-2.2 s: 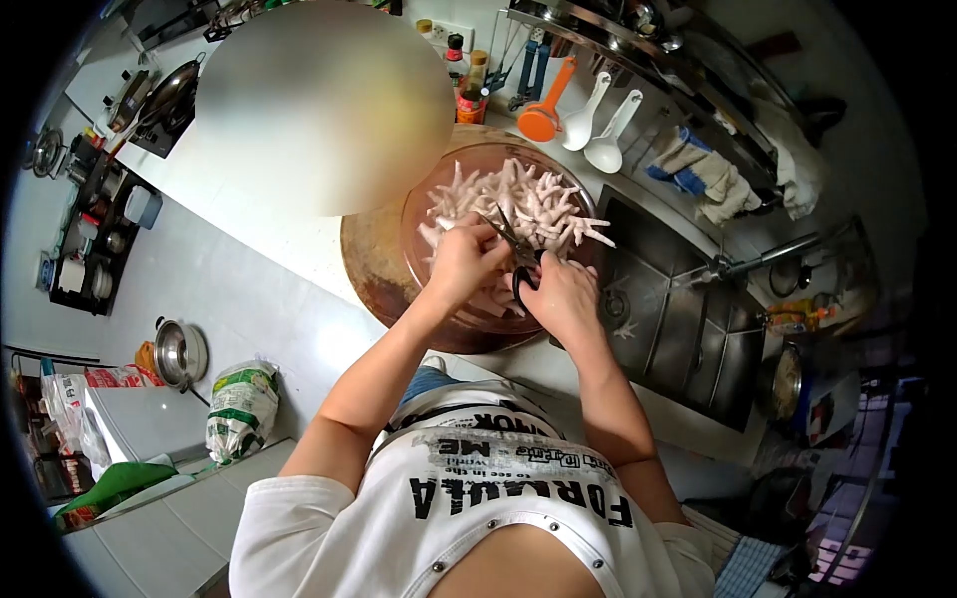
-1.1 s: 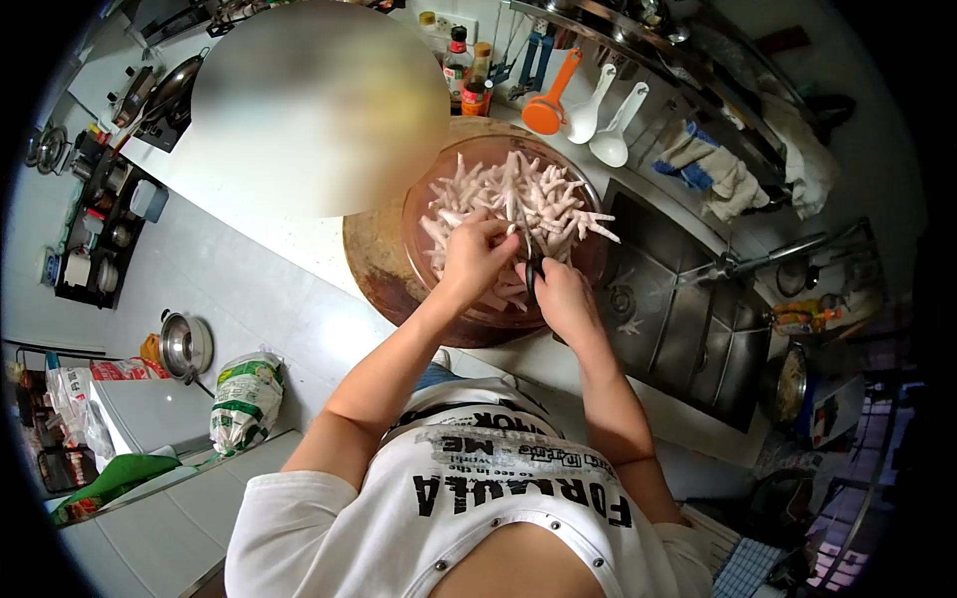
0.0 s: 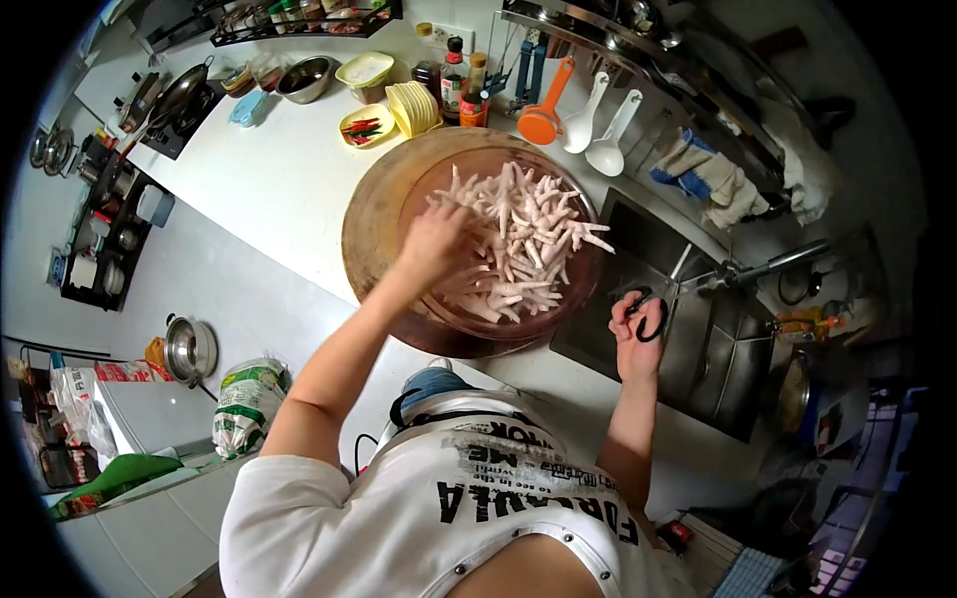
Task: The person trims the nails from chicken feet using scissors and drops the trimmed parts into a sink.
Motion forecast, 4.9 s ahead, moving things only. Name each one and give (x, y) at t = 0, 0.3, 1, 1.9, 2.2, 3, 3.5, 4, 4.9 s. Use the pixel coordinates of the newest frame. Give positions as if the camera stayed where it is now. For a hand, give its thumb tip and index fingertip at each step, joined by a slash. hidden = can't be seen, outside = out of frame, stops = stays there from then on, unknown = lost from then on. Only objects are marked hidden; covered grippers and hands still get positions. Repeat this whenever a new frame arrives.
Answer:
black-handled scissors: (661, 295) (576, 273) (517, 254) (547, 266) (530, 258) (533, 265) (548, 232) (544, 253) (529, 256)
raw chicken foot: hidden (453, 228) (482, 236) (476, 227) (482, 229) (484, 237) (499, 249) (494, 269) (489, 246)
left hand: (471, 238)/(469, 212) (459, 247)/(454, 223) (495, 229)/(499, 227) (492, 227)/(491, 236) (497, 228)/(503, 226) (496, 242)/(494, 250) (509, 250)/(509, 262) (498, 241)/(506, 244) (510, 250)/(505, 249)
right hand: (656, 297)/(631, 304) (560, 285)/(555, 301) (506, 275)/(534, 280) (529, 278)/(541, 291) (516, 276)/(540, 287) (523, 282)/(544, 292) (518, 243)/(521, 245) (528, 258)/(549, 263) (527, 282)/(560, 281)

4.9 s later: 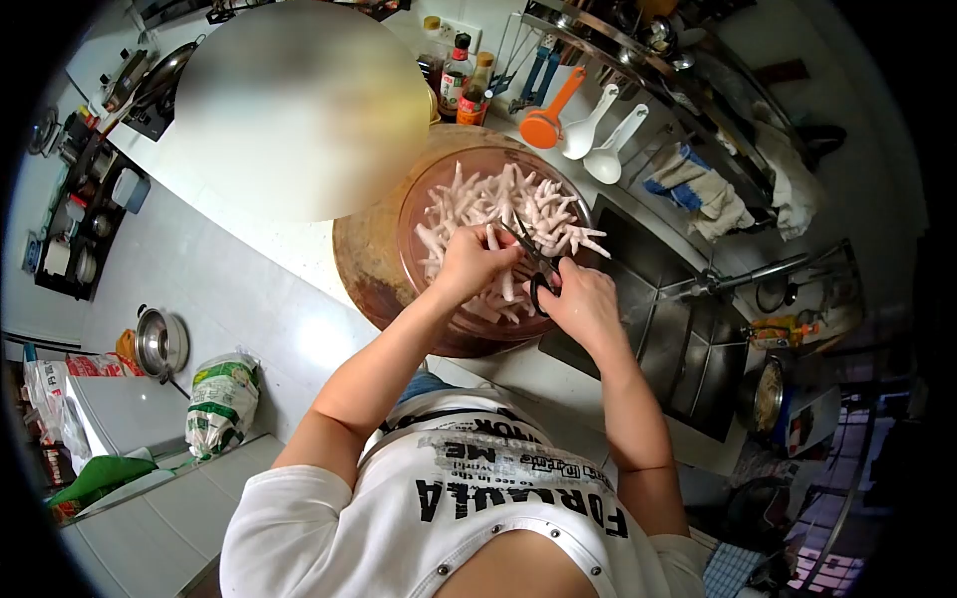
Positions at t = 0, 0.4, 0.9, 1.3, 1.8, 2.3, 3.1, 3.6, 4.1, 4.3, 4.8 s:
black-handled scissors: (537, 259) (537, 264) (556, 230) (573, 210) (535, 266) (530, 280) (539, 289) (670, 310) (663, 333) (649, 314) (585, 288)
raw chicken foot: (498, 247) (493, 246) (515, 244) (521, 234) (492, 246) (490, 259) (489, 289) (605, 291) hidden hidden hidden
left hand: (519, 251)/(513, 251) (514, 245)/(510, 245) (505, 230)/(508, 234) (525, 249)/(525, 239) (510, 250)/(495, 247) (503, 265)/(494, 258) (504, 282)/(502, 288) (622, 281)/(609, 289) (479, 183)/(460, 171) (474, 190)/(471, 173) (457, 213)/(458, 205)
right hand: (534, 284)/(566, 284) (541, 288)/(557, 288) (525, 248)/(536, 232) (549, 214)/(555, 211) (525, 293)/(556, 290) (524, 304)/(550, 305) (546, 317)/(568, 313) (655, 308)/(643, 325) (654, 334)/(637, 344) (636, 317)/(621, 330) (564, 298)/(563, 308)

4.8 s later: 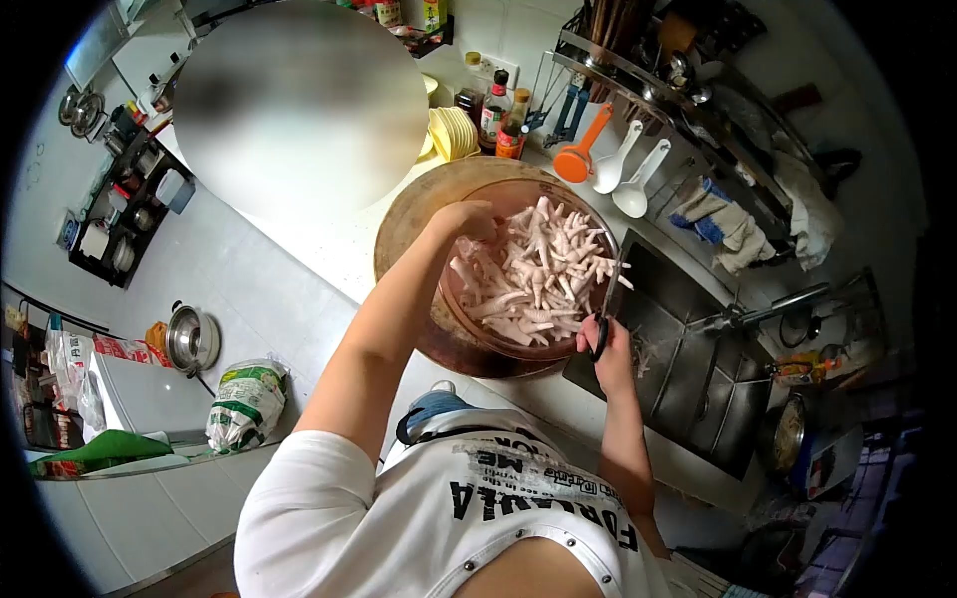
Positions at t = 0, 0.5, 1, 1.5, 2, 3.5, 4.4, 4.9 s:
black-handled scissors: (606, 312) (562, 273) (557, 272) (555, 284) (563, 288) (547, 297) (558, 282) (557, 292)
raw chicken foot: hidden (523, 234) (515, 248) (527, 260) (520, 260) (522, 274) (526, 297) (529, 266)
left hand: (492, 240)/(493, 233) (534, 247)/(523, 240) (529, 252)/(532, 249) (533, 270)/(533, 261) (528, 267)/(523, 256) (530, 275)/(525, 272) (539, 272)/(551, 276) (546, 267)/(547, 265)
right hand: (586, 322)/(584, 331) (546, 287)/(563, 298) (540, 290)/(567, 299) (542, 303)/(567, 309) (557, 303)/(569, 313) (544, 313)/(560, 323) (542, 285)/(539, 293) (542, 305)/(566, 317)

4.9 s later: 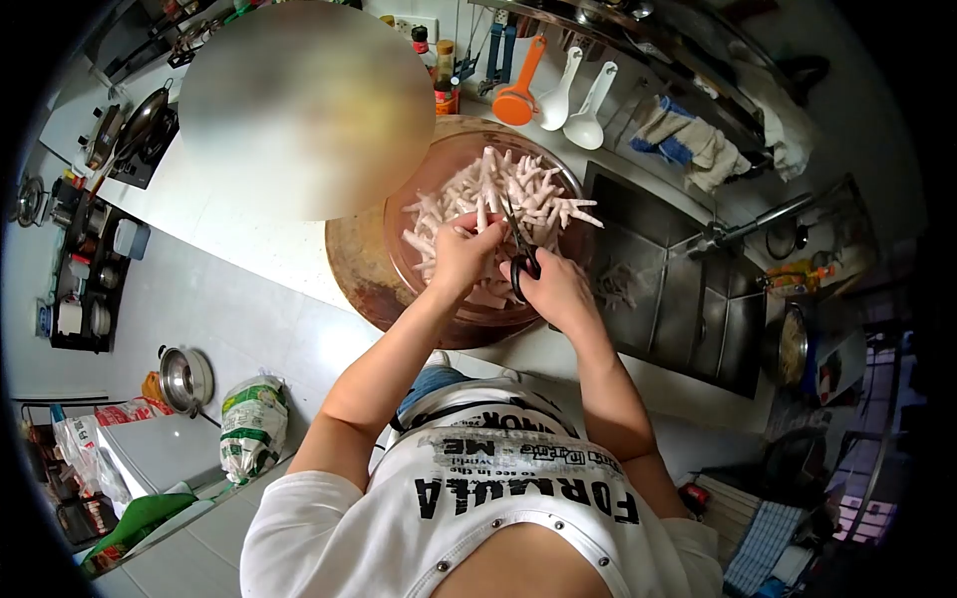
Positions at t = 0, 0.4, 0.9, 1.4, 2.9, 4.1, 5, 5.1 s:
black-handled scissors: (520, 248) (518, 256) (536, 227) (528, 234) (535, 270) (666, 274) (527, 223) (516, 220)
raw chicken foot: (483, 226) (476, 226) (496, 223) (500, 224) (488, 251) (634, 288) hidden hidden
left hand: (502, 223)/(503, 221) (491, 229)/(492, 229) (499, 216)/(483, 203) (511, 231)/(514, 211) (500, 242)/(495, 246) (434, 211)/(438, 195) (487, 190)/(493, 179) (490, 200)/(482, 213)
right hand: (506, 266)/(536, 273) (509, 274)/(530, 285) (506, 243)/(517, 232) (524, 247)/(515, 223) (534, 289)/(545, 287) (647, 284)/(648, 283) (516, 245)/(545, 247) (510, 243)/(539, 243)

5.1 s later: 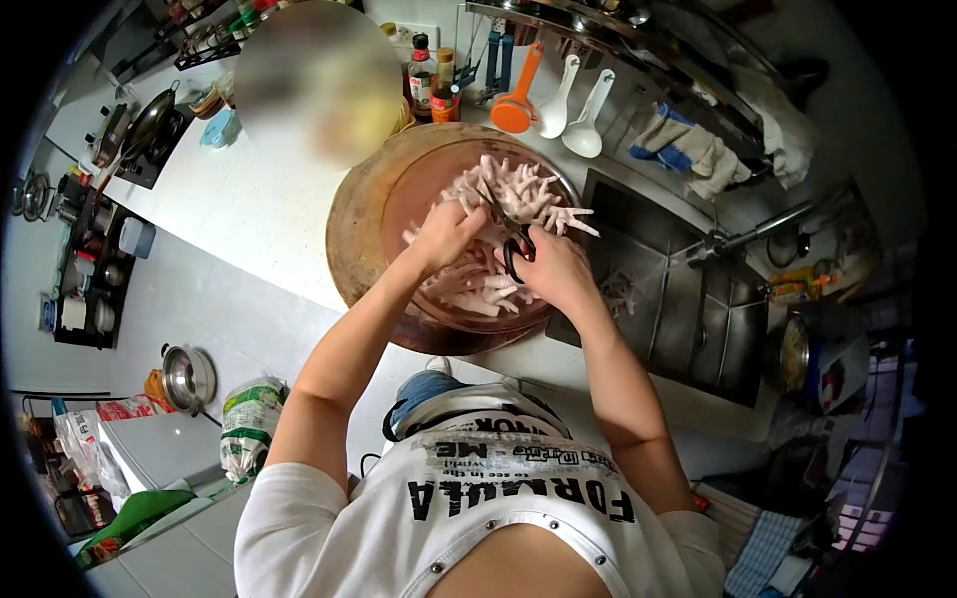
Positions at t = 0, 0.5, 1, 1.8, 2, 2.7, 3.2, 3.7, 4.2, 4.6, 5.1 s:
black-handled scissors: (510, 229) (512, 243) (529, 244) (518, 251) (518, 249) (533, 220) (539, 215) (518, 250) (525, 262) (520, 263) (507, 259)
raw chicken foot: (473, 211) (484, 227) (486, 224) (487, 254) (488, 260) (500, 238) (501, 228) (487, 235) (489, 234) (480, 225) (485, 242)
left hand: (484, 209)/(477, 221) (486, 239)/(461, 237) (498, 218)/(493, 220) (497, 242)/(481, 243) (502, 240)/(486, 242) (507, 255)/(500, 200) (491, 209)/(502, 221) (494, 231)/(497, 247) (497, 232)/(500, 245) (488, 239)/(483, 219) (480, 218)/(480, 217)
right hand: (503, 252)/(532, 251) (514, 265)/(540, 262) (519, 263)/(540, 276) (519, 269)/(537, 275) (519, 267)/(536, 274) (511, 230)/(512, 224) (518, 223)/(531, 232) (513, 275)/(540, 273) (520, 281)/(535, 286) (505, 279)/(535, 281) (500, 276)/(526, 282)

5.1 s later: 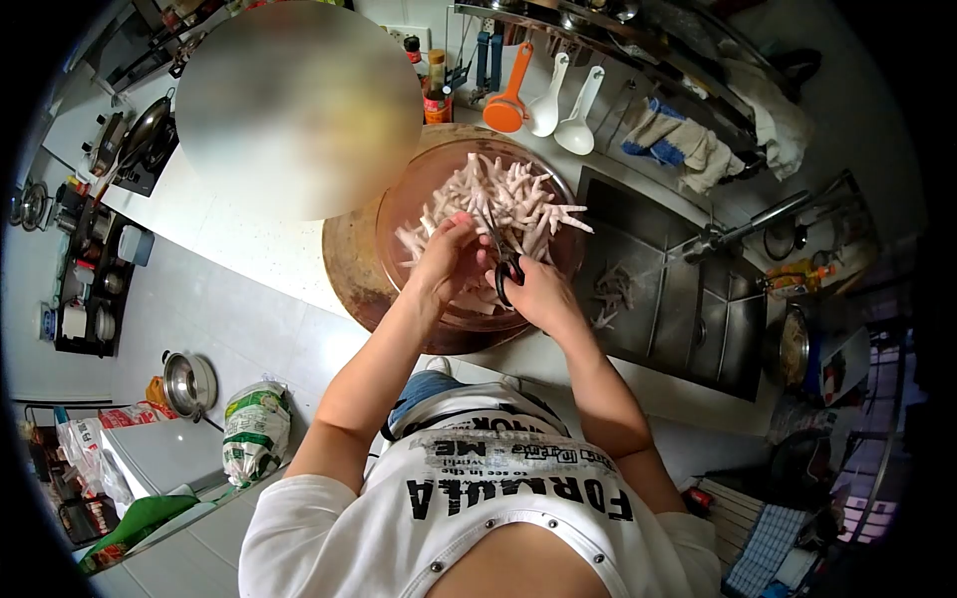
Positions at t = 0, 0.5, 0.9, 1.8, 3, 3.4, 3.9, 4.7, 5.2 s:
black-handled scissors: (501, 257) (497, 249) (498, 254) (497, 257) (513, 264) (631, 263) (667, 270) (602, 255) (501, 257)
raw chicken foot: (478, 241) (481, 253) (477, 246) (480, 268) (494, 265) (544, 244) hidden hidden hidden
left hand: (472, 217)/(473, 216) (491, 225)/(499, 250) (468, 210)/(478, 240) (479, 230)/(494, 250) (497, 256)/(479, 275) (545, 250)/(541, 273) (542, 271)/(543, 238) (455, 235)/(448, 243) (472, 242)/(474, 245)
right hand: (494, 274)/(520, 279) (487, 268)/(509, 273) (490, 278)/(518, 278) (503, 289)/(530, 272) (518, 288)/(538, 284) (618, 251)/(608, 263) (658, 273)/(642, 287) (588, 265)/(582, 273) (504, 284)/(528, 277)

